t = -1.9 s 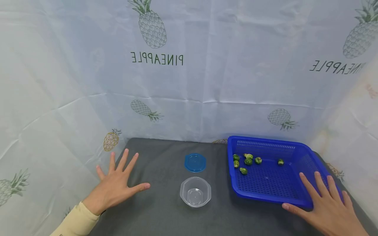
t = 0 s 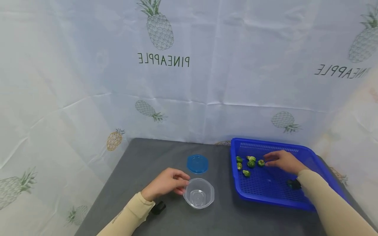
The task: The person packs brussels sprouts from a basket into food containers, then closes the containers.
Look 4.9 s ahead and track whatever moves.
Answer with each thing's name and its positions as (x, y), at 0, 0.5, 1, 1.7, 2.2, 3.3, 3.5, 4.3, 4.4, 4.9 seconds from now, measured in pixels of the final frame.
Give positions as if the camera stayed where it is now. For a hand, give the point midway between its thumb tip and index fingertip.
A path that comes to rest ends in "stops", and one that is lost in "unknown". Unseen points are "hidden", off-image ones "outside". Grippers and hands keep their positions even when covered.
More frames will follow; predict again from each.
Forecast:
light green brussels sprout: (261, 163) (261, 163) (259, 163) (259, 162) (258, 163) (215, 170) (203, 176) (194, 196) stops
right hand: (267, 163) (264, 163) (263, 164) (262, 164) (261, 165) (216, 173) (203, 179) (192, 201) stops

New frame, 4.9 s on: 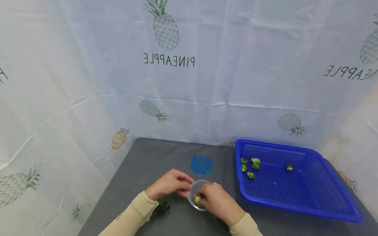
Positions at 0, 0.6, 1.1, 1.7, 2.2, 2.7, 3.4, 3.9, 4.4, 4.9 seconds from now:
small dark green brussels sprout: (289, 168) (289, 168) (289, 168) (289, 168) (289, 168) (288, 168) (286, 167) (264, 160) (221, 170) (199, 188)
right hand: (195, 204) (196, 204) (219, 181) (284, 164) (294, 166) unknown

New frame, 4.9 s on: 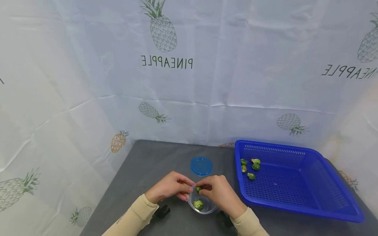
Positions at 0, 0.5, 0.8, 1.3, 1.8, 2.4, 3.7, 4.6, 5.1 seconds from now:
round green brussels sprout: (256, 167) (256, 167) (256, 167) (256, 167) (256, 167) (256, 167) (255, 168) (249, 169) (215, 186)
right hand: (197, 193) (196, 197) (196, 198) (196, 197) (218, 179) (257, 165) (257, 170) (251, 171) (217, 189)

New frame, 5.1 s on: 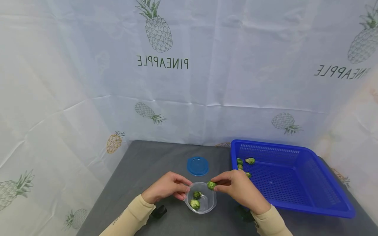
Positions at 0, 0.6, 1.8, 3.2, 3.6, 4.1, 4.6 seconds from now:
round green brussels sprout: (211, 186) (202, 199) (206, 202) stops
right hand: (213, 189) (202, 204) (226, 172) (256, 163) stops

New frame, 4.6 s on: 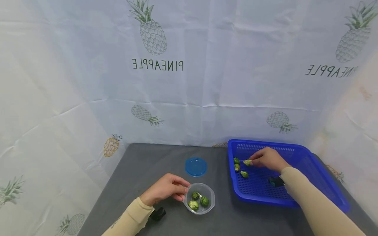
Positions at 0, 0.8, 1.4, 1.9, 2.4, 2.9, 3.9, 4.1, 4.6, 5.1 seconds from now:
pale yellow-green brussels sprout: (247, 163) (220, 176) (201, 197) (200, 205) stops
right hand: (252, 164) (224, 179) (202, 202) (199, 209) (200, 209) (208, 189) (244, 161) (242, 161) (239, 162) (237, 162)

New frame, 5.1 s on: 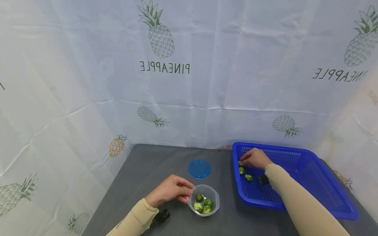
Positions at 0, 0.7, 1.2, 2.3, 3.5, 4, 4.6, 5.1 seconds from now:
green brussels sprout: (240, 163) (247, 163) (230, 174) (198, 193) (196, 198) stops
right hand: (242, 165) (248, 165) (231, 175) (195, 198) (216, 181) (245, 165) (245, 170) (242, 171)

